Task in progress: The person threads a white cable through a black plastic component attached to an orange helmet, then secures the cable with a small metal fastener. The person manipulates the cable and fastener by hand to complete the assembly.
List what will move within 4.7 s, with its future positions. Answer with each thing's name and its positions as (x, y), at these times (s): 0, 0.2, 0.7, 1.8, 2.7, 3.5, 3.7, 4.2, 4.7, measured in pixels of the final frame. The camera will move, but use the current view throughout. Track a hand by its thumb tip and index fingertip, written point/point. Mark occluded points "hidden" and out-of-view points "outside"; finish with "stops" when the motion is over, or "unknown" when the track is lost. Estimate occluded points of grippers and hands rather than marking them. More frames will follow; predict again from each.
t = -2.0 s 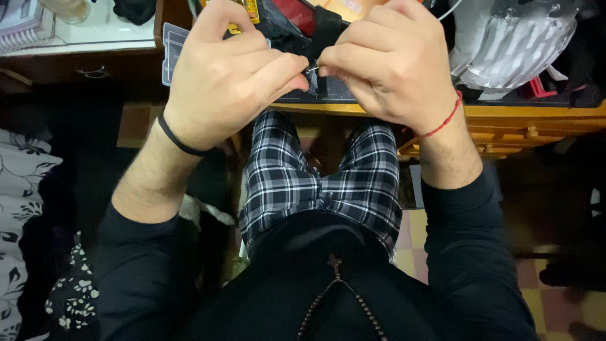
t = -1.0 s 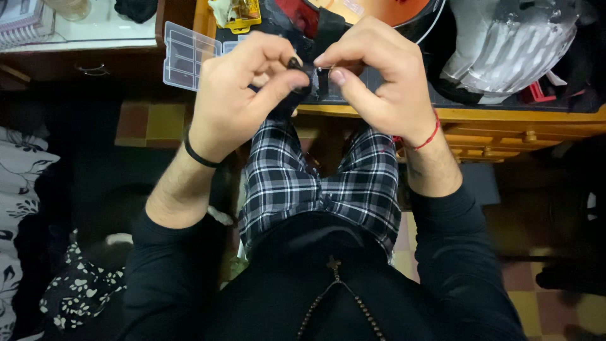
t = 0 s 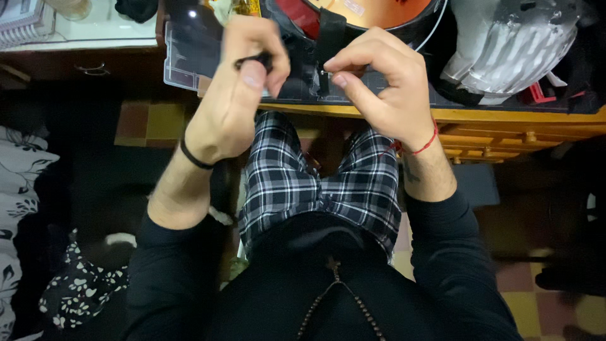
dark tinted helmet visor: (197, 43) (146, 58) (188, 98) (227, 55) (283, 99) (295, 53) (291, 59) (279, 64) (292, 148)
white cable with metal tip: (434, 28) (438, 30) (432, 32) (430, 35) (445, 42) (443, 36) (444, 37) (452, 34) (451, 33)
left hand: (259, 66)/(281, 56) (279, 76)/(318, 7) (293, 58)/(304, 61) outside (273, 63)/(290, 60) (311, 106)/(312, 111) (317, 97)/(316, 105) (316, 101)/(321, 104) (316, 93)/(318, 89)
right hand: (334, 69)/(331, 69) (338, 68)/(334, 68) (332, 66)/(326, 65) (328, 68)/(324, 71) (333, 90)/(327, 82) (345, 93)/(345, 93) (348, 94)/(349, 97) (362, 77)/(356, 84) (359, 85)/(356, 86)

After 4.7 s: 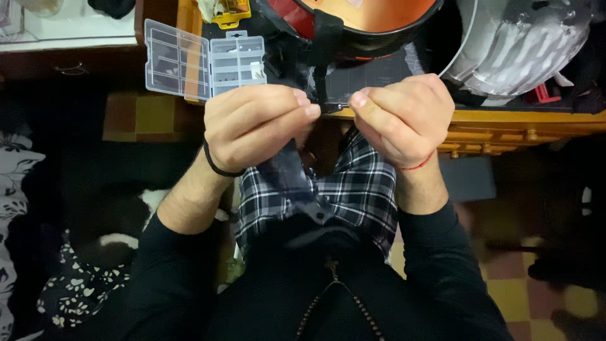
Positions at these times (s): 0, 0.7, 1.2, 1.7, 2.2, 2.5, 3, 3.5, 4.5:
dark tinted helmet visor: (287, 172) (256, 206) (272, 209) (268, 196) (297, 197) (293, 203) (273, 192) (288, 196) (295, 96)
white cable with metal tip: (464, 45) (474, 47) (473, 52) (470, 56) (465, 52) (463, 52) (469, 51) (474, 49) (474, 51)
left hand: (312, 111)/(315, 108) (314, 86)/(314, 73) (307, 89)/(303, 85) (309, 88)/(304, 85) (314, 87)/(303, 91) (314, 90)/(303, 91) (309, 83)/(304, 83) (317, 84)/(311, 83) (324, 148)/(328, 151)
right hand: (359, 100)/(356, 100) (362, 75)/(355, 84) (355, 72)/(348, 84) (337, 78)/(330, 82) (333, 80)/(332, 84) (331, 85)/(331, 90) (340, 82)/(347, 61) (349, 78)/(362, 64) (384, 118)/(388, 121)

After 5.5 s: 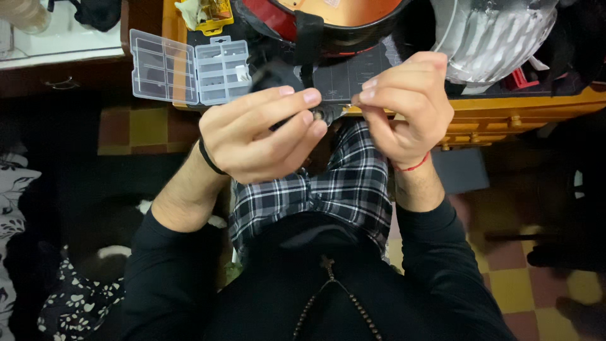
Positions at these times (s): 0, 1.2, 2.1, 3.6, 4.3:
dark tinted helmet visor: (276, 76) (262, 177) (255, 167) (248, 72) (235, 62)
white cable with metal tip: (445, 33) (450, 29) (448, 23) (439, 23) (440, 20)
left hand: (320, 122)/(321, 124) (299, 68)/(297, 65) (290, 70)/(289, 66) (306, 130)/(299, 131) (290, 137)/(298, 124)
right hand: (361, 83)/(365, 95) (339, 50)/(329, 64) (337, 53)/(324, 68) (336, 94)/(331, 91) (333, 92)/(332, 99)

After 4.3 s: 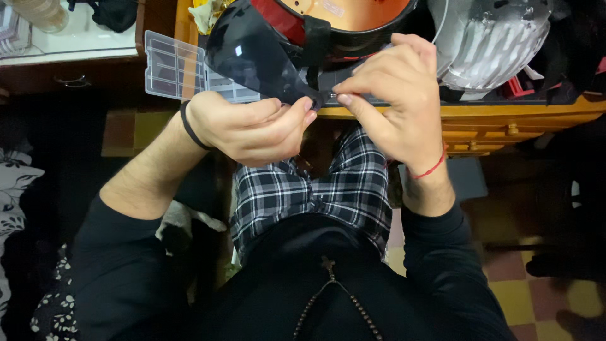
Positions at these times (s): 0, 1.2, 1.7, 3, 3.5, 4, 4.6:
dark tinted helmet visor: (251, 57) (261, 39) (227, 27) outside outside outside (284, 2)
white cable with metal tip: (440, 24) (432, 23) (433, 24) (432, 1) outside stops
orange helmet with black rim: (341, 24) (341, 24) (341, 24) (341, 24) outside outside (334, 4)
left hand: (299, 129)/(306, 118) (323, 127)/(319, 80) (310, 123)/(305, 62) (293, 2)/(300, 16) (291, 3)/(298, 5) (315, 36)/(311, 45) (311, 73)/(313, 77)
right hand: (340, 89)/(340, 95) (334, 92)/(339, 104) (348, 85)/(347, 92) (330, 120)/(326, 102) (338, 48)/(342, 17) (345, 55)/(339, 59) (349, 98)/(350, 85)

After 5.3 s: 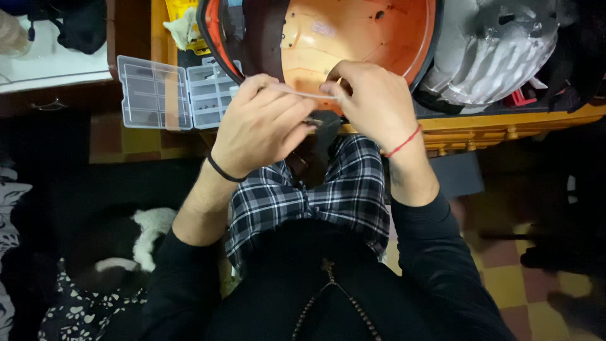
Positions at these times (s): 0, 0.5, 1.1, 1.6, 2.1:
dark tinted helmet visor: (263, 40) (276, 42) (288, 52) (276, 48) (275, 46)
white cable with metal tip: (314, 96) (323, 97) (337, 90) (339, 94) (335, 87)
left hand: (316, 120)/(308, 107) (335, 125)/(325, 105) (326, 149)/(317, 129) (324, 127)/(330, 108) (314, 99)/(313, 77)
right hand: (328, 86)/(333, 90) (328, 113)/(309, 77) (345, 97)/(326, 70) (355, 107)/(333, 103) (343, 91)/(333, 91)

